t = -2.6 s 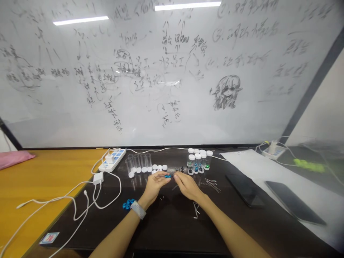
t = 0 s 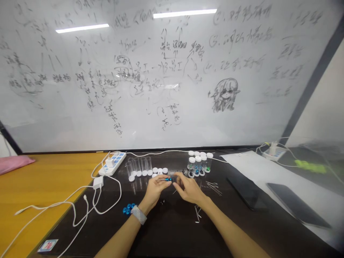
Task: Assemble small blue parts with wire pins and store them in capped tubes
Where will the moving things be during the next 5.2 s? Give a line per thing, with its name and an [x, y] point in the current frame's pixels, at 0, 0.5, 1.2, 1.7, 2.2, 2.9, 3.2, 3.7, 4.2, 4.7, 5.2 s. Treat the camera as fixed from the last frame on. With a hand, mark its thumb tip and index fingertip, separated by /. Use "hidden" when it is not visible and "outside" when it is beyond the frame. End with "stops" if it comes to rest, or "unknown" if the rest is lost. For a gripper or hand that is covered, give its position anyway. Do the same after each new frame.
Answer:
blue metal part with pin: [168, 179] [168, 180] [168, 180] [168, 179] [168, 179] [170, 181] [170, 182] [172, 190] [176, 188] [175, 179] [168, 179]
clear plastic tube: [130, 171] [130, 171] [130, 171] [130, 171] [130, 171] [130, 171] [130, 171] [130, 171] [129, 169] [144, 170] [164, 178]
left hand: [171, 183]/[169, 178] [171, 183]/[169, 178] [171, 183]/[169, 178] [171, 183]/[169, 178] [171, 183]/[169, 178] [172, 185]/[170, 179] [171, 185]/[170, 179] [173, 189]/[178, 186] [134, 165]/[125, 160] [148, 169]/[145, 166] [167, 184]/[167, 175]
right hand: [175, 183]/[173, 177] [177, 180]/[174, 182] [177, 180]/[174, 181] [175, 183]/[172, 177] [176, 181]/[174, 181] [175, 185]/[172, 182] [174, 184]/[173, 187] [176, 177]/[173, 180] [178, 173]/[176, 171] [183, 168]/[182, 169] [178, 172]/[179, 173]

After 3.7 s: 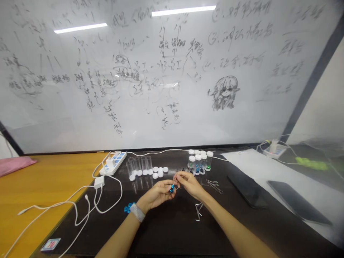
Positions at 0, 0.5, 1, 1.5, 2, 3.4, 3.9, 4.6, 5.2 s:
blue metal part with pin: [172, 188] [176, 187] [176, 178] [168, 178] [166, 181] hidden hidden hidden hidden
clear plastic tube: [131, 171] [130, 168] [144, 169] [164, 177] [165, 180] [161, 177] [165, 179] stops
white tube cap: [166, 169] [166, 169] [166, 169] [166, 169] [166, 169] [166, 169] [166, 169] [166, 169] [171, 176]
small hex key: [176, 190] [176, 190] [176, 190] [176, 190] [176, 190] [174, 190] [175, 177] [172, 174] hidden
left hand: [173, 188]/[178, 184] [135, 165]/[125, 159] [148, 168]/[145, 165] [167, 182]/[168, 174] [168, 184]/[168, 175] [164, 181]/[163, 172] [163, 185]/[162, 178] [162, 180]/[159, 174] [161, 182]/[159, 175]
right hand: [177, 175]/[174, 179] [178, 172]/[177, 170] [183, 166]/[183, 167] [178, 171]/[179, 172] [174, 180]/[170, 180] [179, 188]/[178, 189] [179, 178]/[178, 180] [177, 176]/[174, 172] [172, 179]/[172, 174]

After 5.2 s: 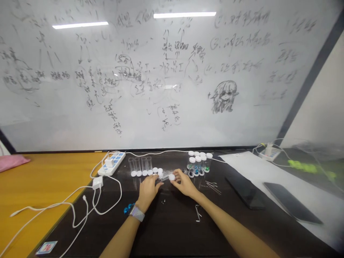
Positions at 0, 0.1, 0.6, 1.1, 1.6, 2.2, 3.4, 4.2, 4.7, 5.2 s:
blue metal part with pin: hidden hidden hidden hidden hidden [166, 185] hidden [209, 173] stops
clear plastic tube: [164, 178] [165, 178] [166, 179] [166, 180] [166, 180] [171, 178] [205, 166] [210, 168] stops
white tube cap: [171, 177] [173, 177] [173, 178] [172, 178] [172, 179] [177, 169] [205, 158] [211, 160] stops
cluster of blue metal parts: [128, 209] [128, 209] [128, 209] [128, 209] [128, 209] [128, 209] [132, 208] hidden hidden [139, 196]
blue metal part: hidden hidden hidden hidden hidden hidden hidden [148, 196] [163, 183] [171, 184]
thin wire pin: hidden hidden hidden hidden hidden hidden hidden hidden [211, 187] [200, 182]
left hand: [161, 183]/[159, 176] [162, 183]/[161, 177] [164, 184]/[163, 176] [164, 185]/[164, 177] [165, 185]/[165, 180] [173, 186]/[170, 174] [131, 219]/[136, 198] [148, 197]/[148, 195] [169, 186]/[166, 184] [175, 186]/[174, 184]
right hand: [172, 180]/[172, 175] [173, 181]/[173, 174] [173, 181]/[170, 174] [172, 181]/[171, 178] [172, 180]/[171, 181] [176, 172]/[176, 166] [204, 160]/[204, 156] [189, 177]/[188, 178] [214, 189]/[213, 189] [203, 184]/[204, 187]

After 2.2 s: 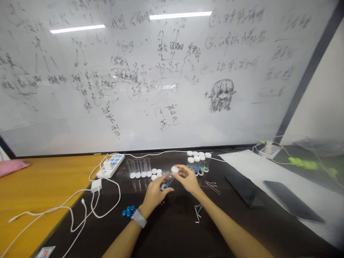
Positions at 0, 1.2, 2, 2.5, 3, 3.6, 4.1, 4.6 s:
blue metal part with pin: [165, 186] hidden [208, 173] stops
clear plastic tube: [169, 179] [204, 167] [209, 168] stops
white tube cap: [175, 170] [204, 158] [210, 160] stops
cluster of blue metal parts: [129, 211] [130, 211] hidden hidden [137, 198] stops
blue metal part: hidden hidden [146, 198] [161, 184] [170, 186] [171, 190] stops
thin wire pin: hidden hidden hidden [210, 187] [199, 182] [177, 179] [173, 180] [173, 183]
left hand: [172, 188]/[168, 175] [130, 222]/[135, 200] [147, 199]/[146, 197] [167, 187]/[165, 186] [173, 187]/[173, 185] [175, 195]/[173, 190] [175, 191]/[174, 187] [175, 192]/[175, 187]
right hand: [174, 173]/[174, 167] [202, 160]/[202, 156] [188, 177]/[187, 179] [214, 189]/[212, 189] [202, 185]/[203, 188] [180, 178]/[178, 175] [175, 176]/[174, 175] [174, 177]/[173, 178]

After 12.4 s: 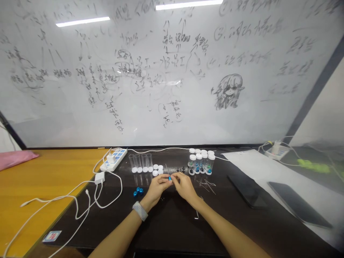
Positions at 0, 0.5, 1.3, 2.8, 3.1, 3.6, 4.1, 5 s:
small hex key: hidden hidden [196, 201] [178, 170] [176, 173] [174, 176] [174, 177] [174, 179]
right hand: [173, 176]/[171, 180] [173, 175]/[171, 178] [203, 202]/[200, 202] [180, 169]/[178, 168] [177, 173]/[175, 173] [176, 174]/[174, 174] [175, 176]/[173, 177] [174, 176]/[172, 177]

